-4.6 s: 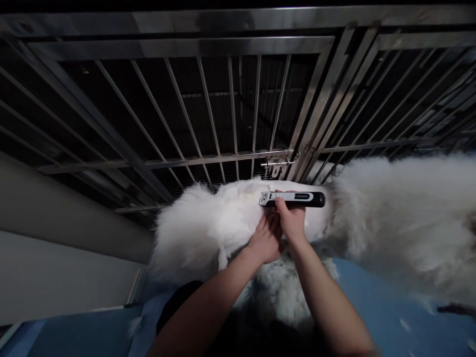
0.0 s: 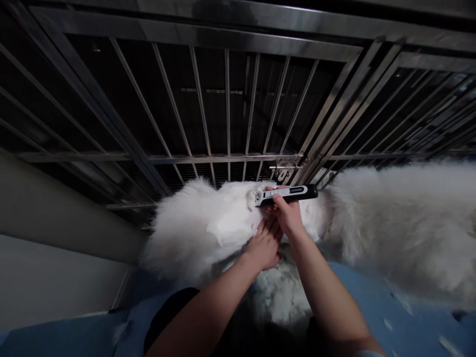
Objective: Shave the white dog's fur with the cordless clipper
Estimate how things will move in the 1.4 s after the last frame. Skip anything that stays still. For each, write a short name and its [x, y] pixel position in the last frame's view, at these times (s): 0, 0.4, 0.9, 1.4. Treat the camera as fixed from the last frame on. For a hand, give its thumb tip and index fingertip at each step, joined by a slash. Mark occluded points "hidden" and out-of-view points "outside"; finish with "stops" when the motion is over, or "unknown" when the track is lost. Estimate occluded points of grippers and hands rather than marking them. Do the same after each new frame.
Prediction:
left hand: [283, 255]/[283, 224] [288, 255]/[288, 225] [289, 253]/[290, 224] [290, 251]/[292, 224]

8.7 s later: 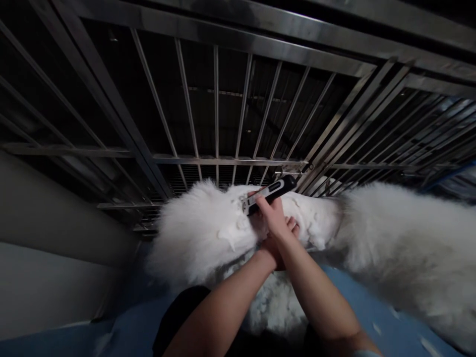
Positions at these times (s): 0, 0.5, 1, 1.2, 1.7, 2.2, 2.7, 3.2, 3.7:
black and silver cordless clipper: [269, 194] [265, 197] [295, 212] [314, 207] [298, 197] [302, 199] [293, 193] [300, 197] [290, 194]
left hand: [297, 252]/[297, 228] [299, 253]/[300, 227] [294, 241]/[294, 218] [286, 245]/[285, 222] [288, 248]/[287, 219] stops
right hand: [259, 194]/[257, 193] [256, 198]/[255, 195] [284, 209]/[289, 207] [302, 202]/[305, 203] [289, 195]/[289, 195] [290, 194]/[290, 194] [286, 194]/[288, 193] [284, 196]/[287, 193] [280, 191]/[283, 191]

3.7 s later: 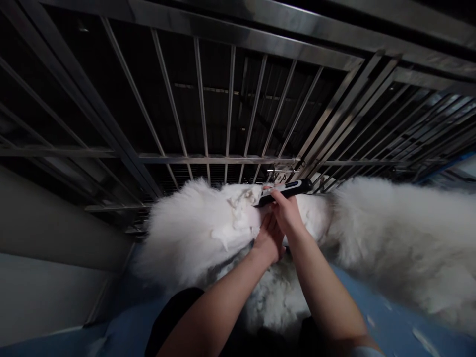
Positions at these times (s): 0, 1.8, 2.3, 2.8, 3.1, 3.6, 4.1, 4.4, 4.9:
black and silver cordless clipper: [283, 192] [271, 184] [265, 184] [292, 196] [294, 195] [296, 189] [306, 189] [311, 192] [304, 199]
right hand: [272, 189]/[276, 189] [256, 181]/[260, 188] [252, 182]/[255, 189] [281, 191]/[284, 190] [286, 191]/[290, 190] [284, 183]/[284, 186] [289, 182]/[291, 187] [302, 189]/[306, 187] [296, 200]/[299, 195]

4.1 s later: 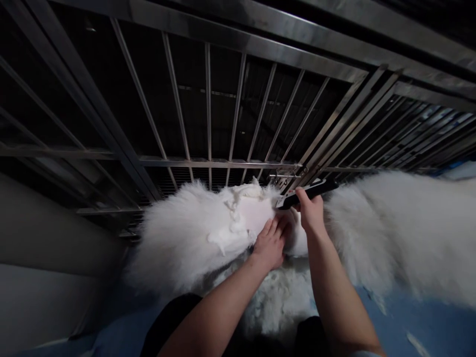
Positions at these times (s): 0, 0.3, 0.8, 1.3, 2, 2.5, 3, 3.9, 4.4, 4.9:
black and silver cordless clipper: [306, 194] [310, 197] [303, 204] [303, 211] [318, 224] [310, 221] [307, 219] [295, 196] [280, 189] [288, 194]
left hand: [285, 253]/[288, 223] [288, 250]/[288, 223] [285, 251]/[284, 225] [288, 257]/[285, 230] [293, 263]/[294, 233] [297, 260]/[299, 232] [296, 257]/[300, 231] [296, 257]/[294, 238] [271, 247]/[268, 223] [272, 249]/[270, 226]
right hand: [289, 186]/[291, 192] [302, 194]/[305, 192] [296, 205]/[298, 199] [296, 213]/[297, 205] [303, 217]/[305, 215] [299, 216]/[299, 214] [296, 215]/[295, 213] [286, 189]/[286, 195] [274, 186]/[274, 189] [272, 187]/[273, 191]

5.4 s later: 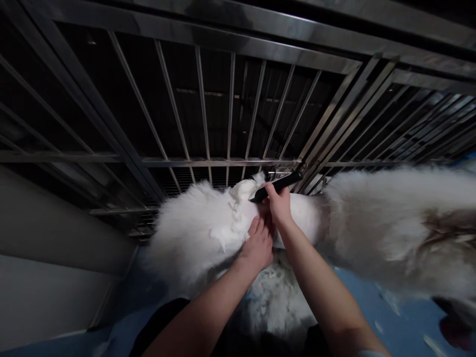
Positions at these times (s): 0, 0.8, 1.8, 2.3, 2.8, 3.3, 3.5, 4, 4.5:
black and silver cordless clipper: [277, 186] [267, 185] [263, 183] [256, 181] [262, 184] [311, 196] [291, 189] [299, 189] [282, 186]
left hand: [275, 249]/[272, 222] [274, 247]/[272, 221] [274, 249]/[272, 222] [275, 248]/[275, 223] [275, 248]/[276, 225] [277, 239]/[275, 217] [276, 233]/[273, 217] stops
right hand: [268, 183]/[272, 186] [258, 183]/[263, 185] [251, 183]/[257, 184] [248, 181]/[255, 184] [239, 184]/[244, 186] [294, 185]/[293, 191] [285, 182]/[285, 187] [283, 180]/[283, 187] [274, 185]/[276, 186]

